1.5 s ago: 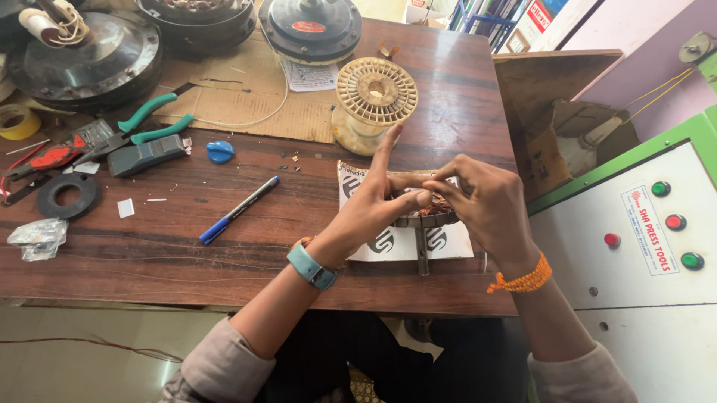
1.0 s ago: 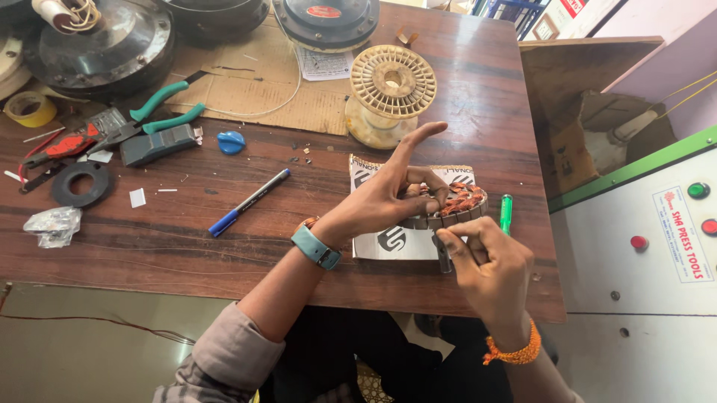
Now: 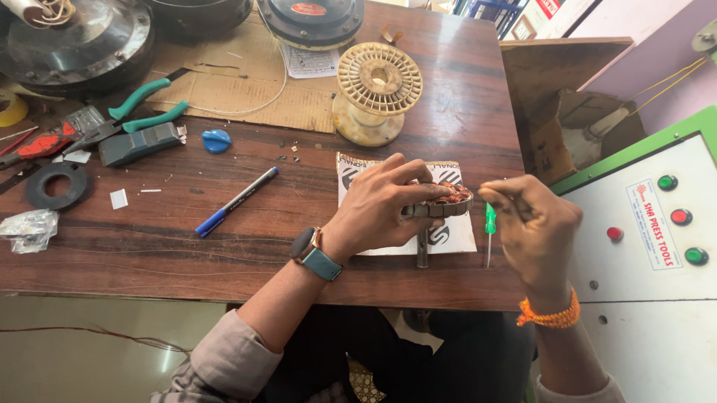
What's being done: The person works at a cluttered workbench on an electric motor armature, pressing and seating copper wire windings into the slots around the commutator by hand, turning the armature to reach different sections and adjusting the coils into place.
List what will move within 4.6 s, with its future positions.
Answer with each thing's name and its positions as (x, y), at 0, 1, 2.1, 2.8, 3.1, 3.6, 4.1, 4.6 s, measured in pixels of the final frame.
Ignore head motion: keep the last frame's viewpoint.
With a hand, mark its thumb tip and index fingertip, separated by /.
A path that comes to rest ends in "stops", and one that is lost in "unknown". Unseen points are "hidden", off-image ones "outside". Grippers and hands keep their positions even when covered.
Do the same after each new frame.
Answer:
left hand: (436, 222)/(448, 196) (442, 207)/(442, 154) (458, 227)/(474, 191) (444, 224)/(455, 195) (439, 212)/(427, 142) (428, 188)/(409, 110) (422, 194)/(437, 147) (446, 220)/(456, 192)
right hand: (487, 189)/(491, 185) (442, 151)/(448, 148) (489, 230)/(494, 233) (469, 191)/(476, 196) (449, 181)/(446, 180) (432, 184)/(434, 173) (410, 240)/(414, 245) (492, 211)/(496, 215)

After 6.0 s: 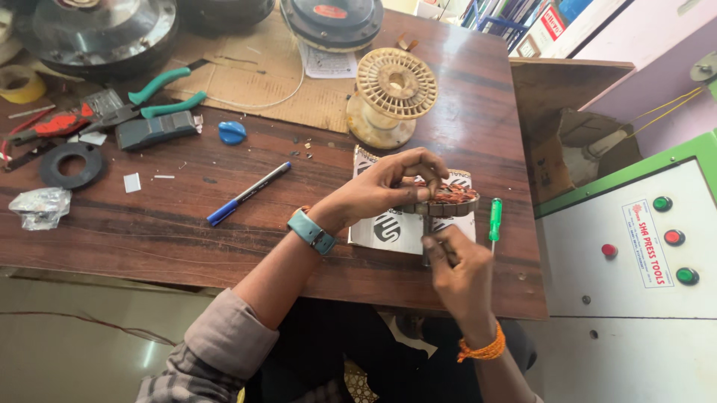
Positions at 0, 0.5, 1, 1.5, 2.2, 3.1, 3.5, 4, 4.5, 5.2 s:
left hand: (434, 200)/(450, 172) (439, 229)/(454, 158) (438, 193)/(443, 189) (416, 193)/(423, 188) (447, 221)/(445, 190) (437, 219)/(438, 195) (442, 228)/(443, 196) (444, 196)/(428, 137) (425, 200)/(442, 143) (438, 219)/(451, 195)
right hand: (426, 238)/(430, 246) (473, 247)/(469, 242) (426, 230)/(417, 228) (409, 220)/(402, 221) (461, 243)/(458, 235) (471, 187)/(475, 184) (463, 178)/(467, 175) (452, 174)/(458, 169) (441, 229)/(443, 223) (486, 238)/(487, 230)

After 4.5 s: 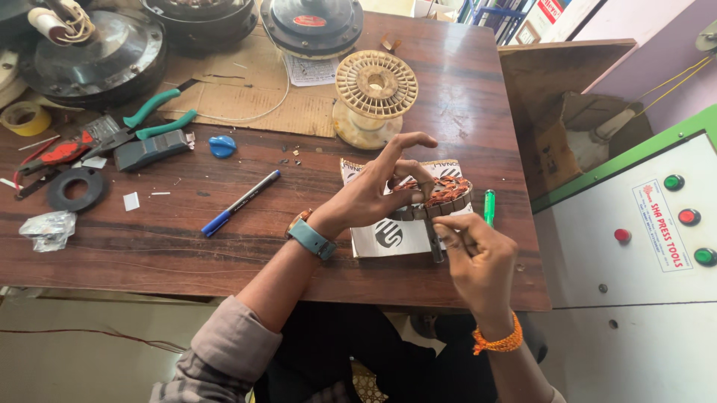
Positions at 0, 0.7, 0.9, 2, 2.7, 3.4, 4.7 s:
left hand: (420, 198)/(431, 139) (435, 215)/(446, 190) (426, 222)/(444, 193) (441, 183)/(424, 130) (414, 193)/(416, 118) (440, 226)/(452, 199) (437, 189)/(427, 122)
right hand: (438, 225)/(439, 219) (486, 231)/(486, 223) (483, 216)/(489, 210) (441, 168)/(448, 163) (411, 234)/(413, 234) (484, 216)/(485, 215) (449, 180)/(457, 179)

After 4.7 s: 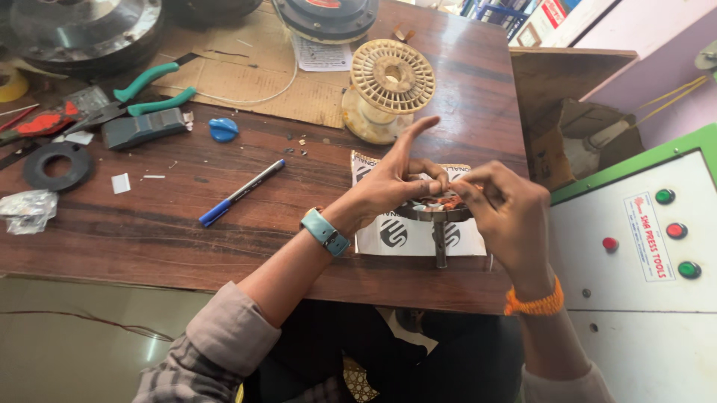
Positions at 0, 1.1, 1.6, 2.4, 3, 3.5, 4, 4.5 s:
left hand: (442, 189)/(434, 119) (460, 226)/(478, 192) (446, 229)/(471, 203) (449, 228)/(463, 161) (449, 194)/(433, 118) (426, 200)/(441, 123) (440, 227)/(459, 184) (439, 218)/(455, 194)
right hand: (456, 181)/(463, 181) (470, 249)/(468, 246) (490, 213)/(500, 207) (466, 182)/(474, 177) (450, 170)/(466, 168) (422, 221)/(429, 224) (431, 243)/(438, 249) (507, 249)/(496, 241)

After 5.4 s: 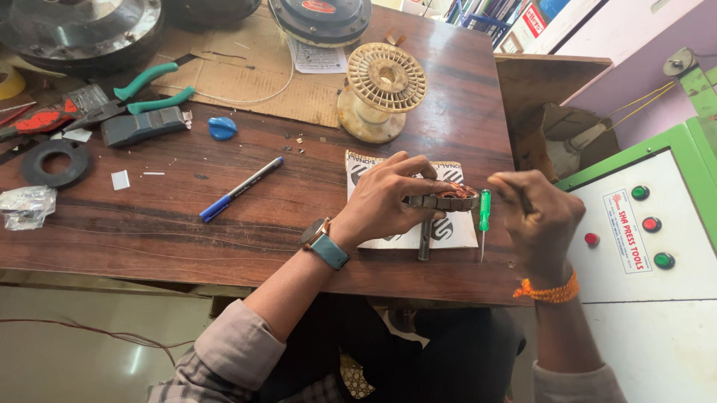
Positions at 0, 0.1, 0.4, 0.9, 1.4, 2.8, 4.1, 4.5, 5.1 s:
left hand: (440, 218)/(453, 193) (441, 219)/(453, 192) (442, 220)/(455, 191) (441, 187)/(423, 134) (414, 196)/(419, 119) (440, 219)/(449, 194) (416, 197)/(428, 118) (433, 217)/(448, 178) (434, 215)/(441, 193)
right hand: (489, 178)/(500, 179) (477, 169)/(488, 169) (454, 162)/(466, 163) (442, 164)/(456, 162) (415, 212)/(424, 210) (468, 199)/(479, 199) (414, 224)/(421, 221) (457, 245)/(459, 243) (495, 176)/(504, 177)

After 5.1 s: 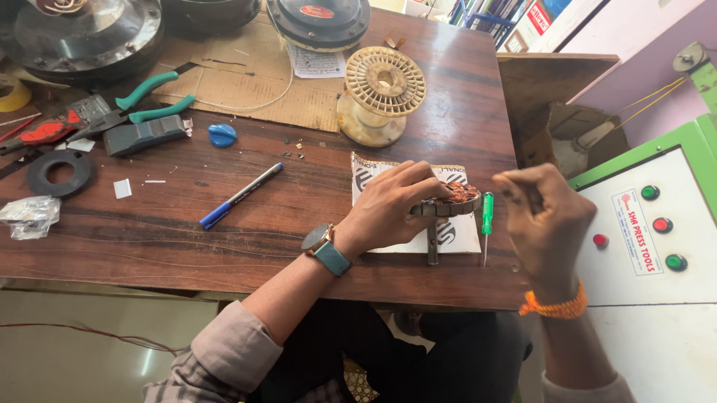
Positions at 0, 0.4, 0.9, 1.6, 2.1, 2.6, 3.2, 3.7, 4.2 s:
left hand: (436, 218)/(444, 196) (446, 213)/(440, 149) (437, 203)/(443, 129) (437, 221)/(447, 192) (437, 221)/(449, 195) (440, 192)/(426, 135) (436, 200)/(443, 125) (441, 217)/(450, 193) (446, 217)/(459, 192)
right hand: (498, 178)/(507, 179) (453, 160)/(462, 159) (433, 207)/(441, 199) (458, 252)/(458, 251) (487, 186)/(491, 186) (449, 176)/(449, 170) (436, 227)/(441, 224) (494, 239)/(493, 233) (485, 178)/(489, 173)

